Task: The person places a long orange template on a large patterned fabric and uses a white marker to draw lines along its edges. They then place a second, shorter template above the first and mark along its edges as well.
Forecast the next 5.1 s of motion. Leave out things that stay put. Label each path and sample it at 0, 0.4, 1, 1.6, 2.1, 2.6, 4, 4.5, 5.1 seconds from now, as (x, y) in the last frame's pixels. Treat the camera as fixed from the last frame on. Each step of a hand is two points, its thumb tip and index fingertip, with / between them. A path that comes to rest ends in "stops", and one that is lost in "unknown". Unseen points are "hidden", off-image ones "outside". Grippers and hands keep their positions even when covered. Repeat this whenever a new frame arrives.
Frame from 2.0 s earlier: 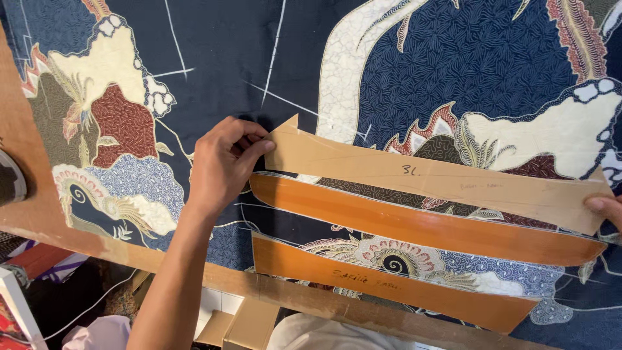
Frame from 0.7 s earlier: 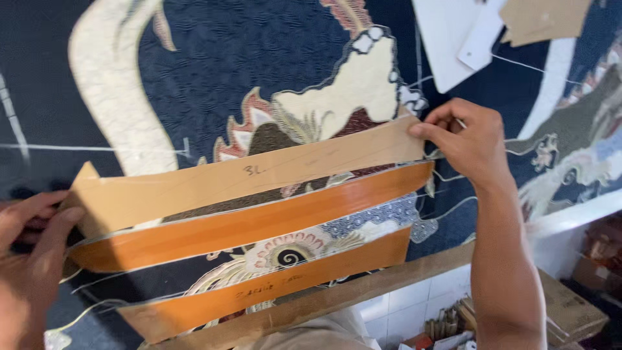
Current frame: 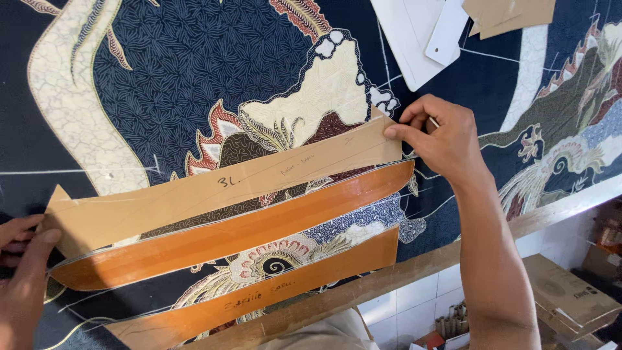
tan cardboard template marked 3L: (238, 183) (245, 180) (248, 178) (265, 167) (259, 173) (250, 177) (245, 180) (253, 171) (261, 174)
left hand: (53, 238)/(41, 234) (59, 246)/(77, 227) (132, 243)/(123, 213) (50, 242)/(17, 239) (38, 241)/(21, 243) (67, 230)/(58, 241) (57, 242)/(45, 251) (33, 240)/(17, 244) (41, 240)/(30, 238)
right hand: (388, 130)/(404, 122) (388, 129)/(381, 107) (377, 127)/(373, 113) (406, 121)/(417, 119) (398, 126)/(410, 124) (396, 125)/(411, 115) (388, 123)/(401, 113) unknown

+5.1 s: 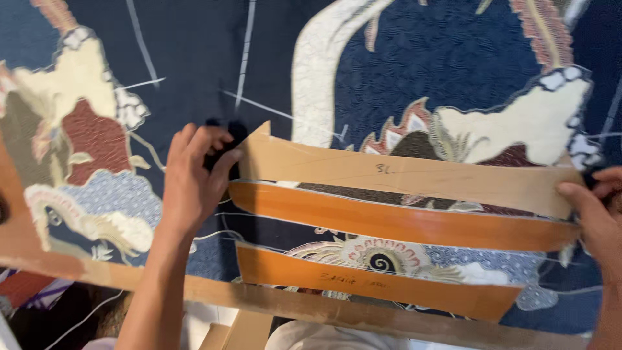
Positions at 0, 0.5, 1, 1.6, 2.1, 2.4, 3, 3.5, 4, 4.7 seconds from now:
white tailor's chalk: hidden hidden (503, 204) (450, 175) (354, 157) (306, 143) hidden hidden hidden (620, 163)
left hand: (237, 152)/(233, 147) (405, 213)/(412, 176) (412, 221)/(424, 182) (409, 220)/(422, 180) (398, 222)/(409, 190) (391, 222)/(412, 200) (398, 223)/(413, 195) (409, 209)/(418, 176) (494, 231)/(492, 204) (532, 205)/(571, 179)
right hand: (560, 186)/(576, 185) (579, 194)/(590, 182) (509, 214)/(508, 193) (457, 180)/(454, 167) (358, 164)/(352, 142) (307, 147)/(305, 140) (287, 136)/(284, 129) (472, 165)/(464, 151) (468, 179)/(469, 161) outside

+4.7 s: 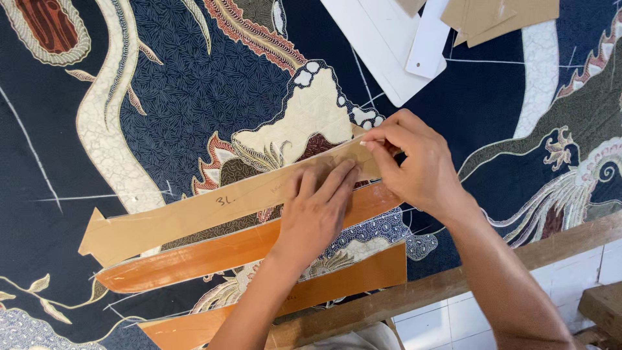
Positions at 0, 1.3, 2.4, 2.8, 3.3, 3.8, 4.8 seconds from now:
white tailor's chalk: (364, 144) (359, 126) (409, 156) (427, 166) (401, 168) (379, 182) (427, 179)
left hand: (342, 196)/(353, 165) (343, 191)/(366, 160) (347, 187)/(378, 160) (345, 189)/(375, 160) (348, 189)/(376, 158) (312, 201)/(331, 172) (301, 204)/(319, 179)
right hand: (374, 143)/(372, 136) (368, 125)/(368, 119) (420, 172)/(408, 159) (425, 166)/(426, 159) (400, 169)/(403, 166) (389, 186)/(385, 177) (438, 184)/(427, 177)

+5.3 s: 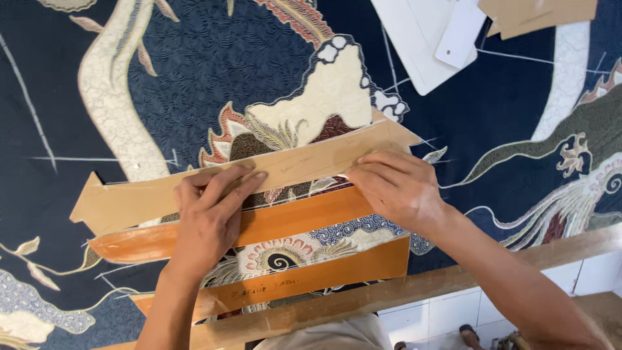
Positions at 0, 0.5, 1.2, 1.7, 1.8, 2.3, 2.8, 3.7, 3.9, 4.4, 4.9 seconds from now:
white tailor's chalk: (342, 175) (251, 195) (247, 197) (230, 201) (216, 205) (133, 226) (111, 230) (73, 237) (66, 235) (60, 249) (44, 248)
left hand: (242, 203)/(262, 174) (212, 215)/(227, 182) (92, 211)/(147, 194) (90, 207)/(148, 193) (90, 207)/(149, 192) (98, 207)/(147, 192) (94, 218)/(131, 197) (215, 246)/(198, 215) (222, 248)/(206, 216) (216, 252)/(200, 213) (218, 245)/(211, 211)
right hand: (357, 176)/(350, 171) (268, 196)/(255, 191) (263, 196)/(250, 192) (244, 204)/(231, 198) (232, 209)/(217, 201) (149, 238)/(138, 224) (91, 269)/(76, 262) (75, 240)/(68, 227) (71, 236)/(59, 228) (66, 251)/(53, 242) (51, 249)/(44, 249)

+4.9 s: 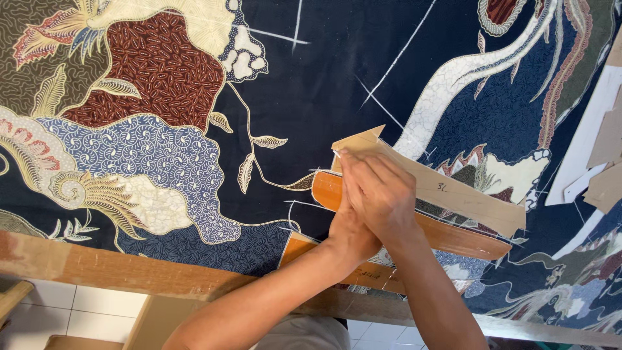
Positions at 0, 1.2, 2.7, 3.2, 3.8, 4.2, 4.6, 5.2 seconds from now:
tan cardboard template marked 3L: (447, 192) (447, 192) (447, 192) (447, 192) (457, 199) (418, 273) (413, 294) outside
long orange template with rounded ends: (433, 232) (433, 232) (433, 232) (433, 232) (458, 209) (441, 276) (431, 297) outside
shorter orange template with handwriting: (377, 275) (377, 275) (377, 275) (377, 275) (377, 275) (377, 275) (407, 289) outside
white tailor's chalk: (337, 154) (340, 131) (397, 126) (472, 215) (421, 279) (419, 311) hidden hidden
left hand: (384, 224)/(391, 193) (385, 227)/(401, 202) (390, 222)/(406, 194) (396, 218)/(414, 193) (447, 207)/(462, 184) (411, 270)/(420, 251) (389, 298)/(403, 281) outside
right hand: (343, 158)/(347, 156) (347, 136)/(342, 128) (387, 123)/(403, 101) (466, 215)/(483, 208) (420, 283)/(425, 270) (420, 313)/(415, 302) (405, 327)/(399, 334) outside

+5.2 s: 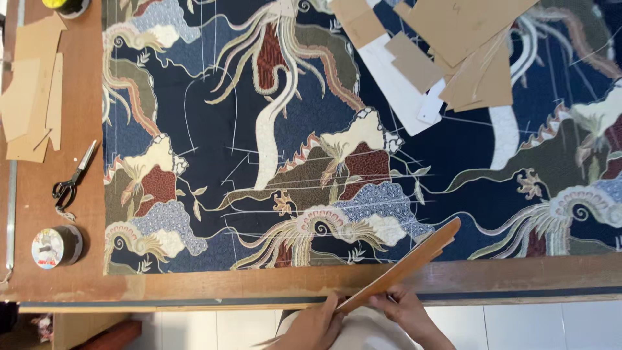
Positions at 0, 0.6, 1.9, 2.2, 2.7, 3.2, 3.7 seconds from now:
tan cardboard template marked 3L: (324, 220) (321, 179) (249, 82) stops
long orange template with rounded ends: (374, 287) (325, 184) (254, 54) stops
shorter orange template with handwriting: (374, 291) (323, 190) (268, 75) stops
left hand: (340, 318)/(339, 299) (295, 251)/(300, 239) (250, 266)/(255, 257) (246, 247)/(239, 265) (245, 246)/(238, 264) (250, 251)/(244, 265) (264, 253)/(256, 262)
right hand: (372, 299)/(371, 299) (354, 285)/(353, 265) (329, 269)/(337, 280) (334, 252)/(340, 273) (331, 246)/(337, 268) (329, 244)/(335, 265) (326, 244)/(332, 264)

